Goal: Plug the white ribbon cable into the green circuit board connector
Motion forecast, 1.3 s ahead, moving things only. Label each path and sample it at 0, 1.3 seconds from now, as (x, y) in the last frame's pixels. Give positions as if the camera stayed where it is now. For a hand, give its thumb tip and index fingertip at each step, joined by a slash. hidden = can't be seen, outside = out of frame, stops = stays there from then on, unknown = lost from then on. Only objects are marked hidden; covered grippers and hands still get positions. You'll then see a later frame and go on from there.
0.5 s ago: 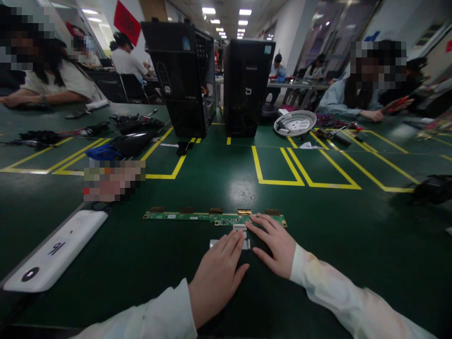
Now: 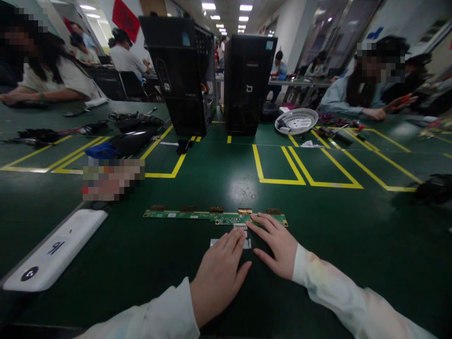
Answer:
white ribbon cable with blue tip: (231, 245) (221, 257)
left hand: (249, 263)/(247, 236) (157, 197)/(160, 193)

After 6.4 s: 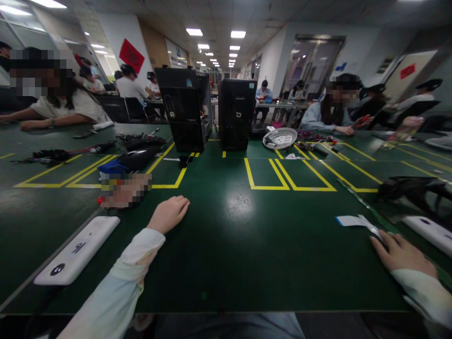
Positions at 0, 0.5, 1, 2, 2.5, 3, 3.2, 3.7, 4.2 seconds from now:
white ribbon cable with blue tip: (359, 221) (359, 222) (358, 241) (314, 250) (290, 255) (197, 250) stops
long green circuit board: (373, 210) (371, 210) (350, 215) (359, 222) (359, 222) (359, 222) (359, 222) (334, 217) (319, 214)
right hand: (372, 236)/(381, 233) (372, 233)/(383, 232) (377, 259)/(369, 243) unknown

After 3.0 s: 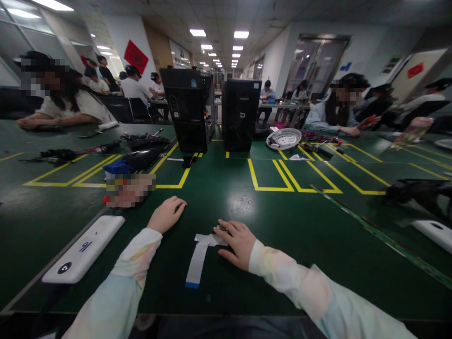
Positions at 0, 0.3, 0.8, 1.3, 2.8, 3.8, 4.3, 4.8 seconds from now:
white ribbon cable with blue tip: (201, 251) (202, 251) (202, 251) (202, 251) (202, 251) (227, 241) (229, 243) (227, 239)
long green circuit board: (369, 227) (369, 227) (341, 221) (325, 217) (227, 202) (226, 199) (224, 199) (222, 200)
left hand: (185, 204)/(186, 206) (185, 205)/(187, 207) (188, 209)/(189, 207) (188, 208)/(189, 207) (193, 211)/(196, 212) (248, 234)/(251, 226) (247, 246)/(249, 228) (247, 244)/(248, 223)
right hand: (220, 251)/(215, 228) (281, 208)/(282, 196) unknown

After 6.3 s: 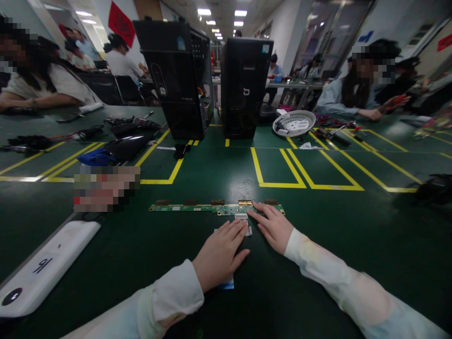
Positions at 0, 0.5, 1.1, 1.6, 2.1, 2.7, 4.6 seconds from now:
white ribbon cable with blue tip: (227, 245) (227, 251) (224, 247) (223, 245) (223, 245) (223, 242) (369, 207)
long green circuit board: (217, 209) (217, 208) (219, 206) (217, 206) (214, 211) (214, 217) (406, 206)
left hand: (249, 253)/(249, 226) (244, 247)/(252, 227) (241, 243)/(249, 224) (230, 225)/(236, 210) (175, 196)/(177, 191) (165, 191)/(166, 192) (168, 194)/(168, 190)
right hand: (260, 223)/(248, 211) (260, 224)/(247, 212) (260, 224)/(248, 211) (260, 224)/(247, 211) (260, 223)/(249, 211) (243, 237)/(235, 219) (390, 217)/(396, 218)

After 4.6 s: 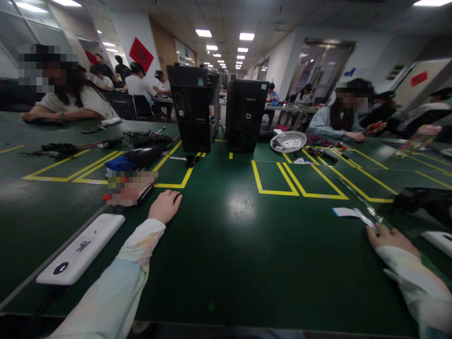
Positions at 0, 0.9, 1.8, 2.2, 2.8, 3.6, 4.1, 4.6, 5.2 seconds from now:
white ribbon cable with blue tip: (353, 214) hidden (195, 277) stops
long green circuit board: (367, 204) (379, 218) (379, 218) (379, 218) (380, 217) (342, 230) (335, 230) (328, 230) (282, 225)

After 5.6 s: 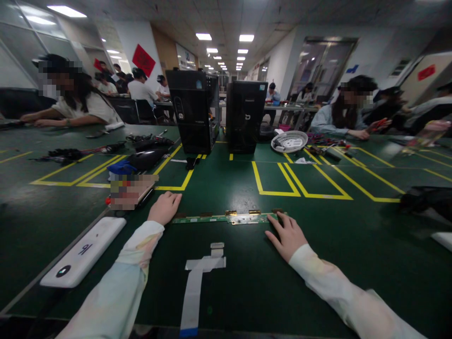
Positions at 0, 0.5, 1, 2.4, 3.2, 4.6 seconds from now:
white ribbon cable with blue tip: (196, 278) (196, 278) (196, 278) (234, 251) (234, 250) (231, 247)
left hand: (181, 195)/(180, 198) (183, 197)/(181, 196) (198, 217)/(201, 216) (255, 258)/(253, 234) (255, 257)/(253, 232) (210, 204)/(209, 195)
right hand: (267, 230)/(269, 216) (258, 230)/(263, 214) (262, 230)/(265, 211) (260, 232)/(253, 220) stops

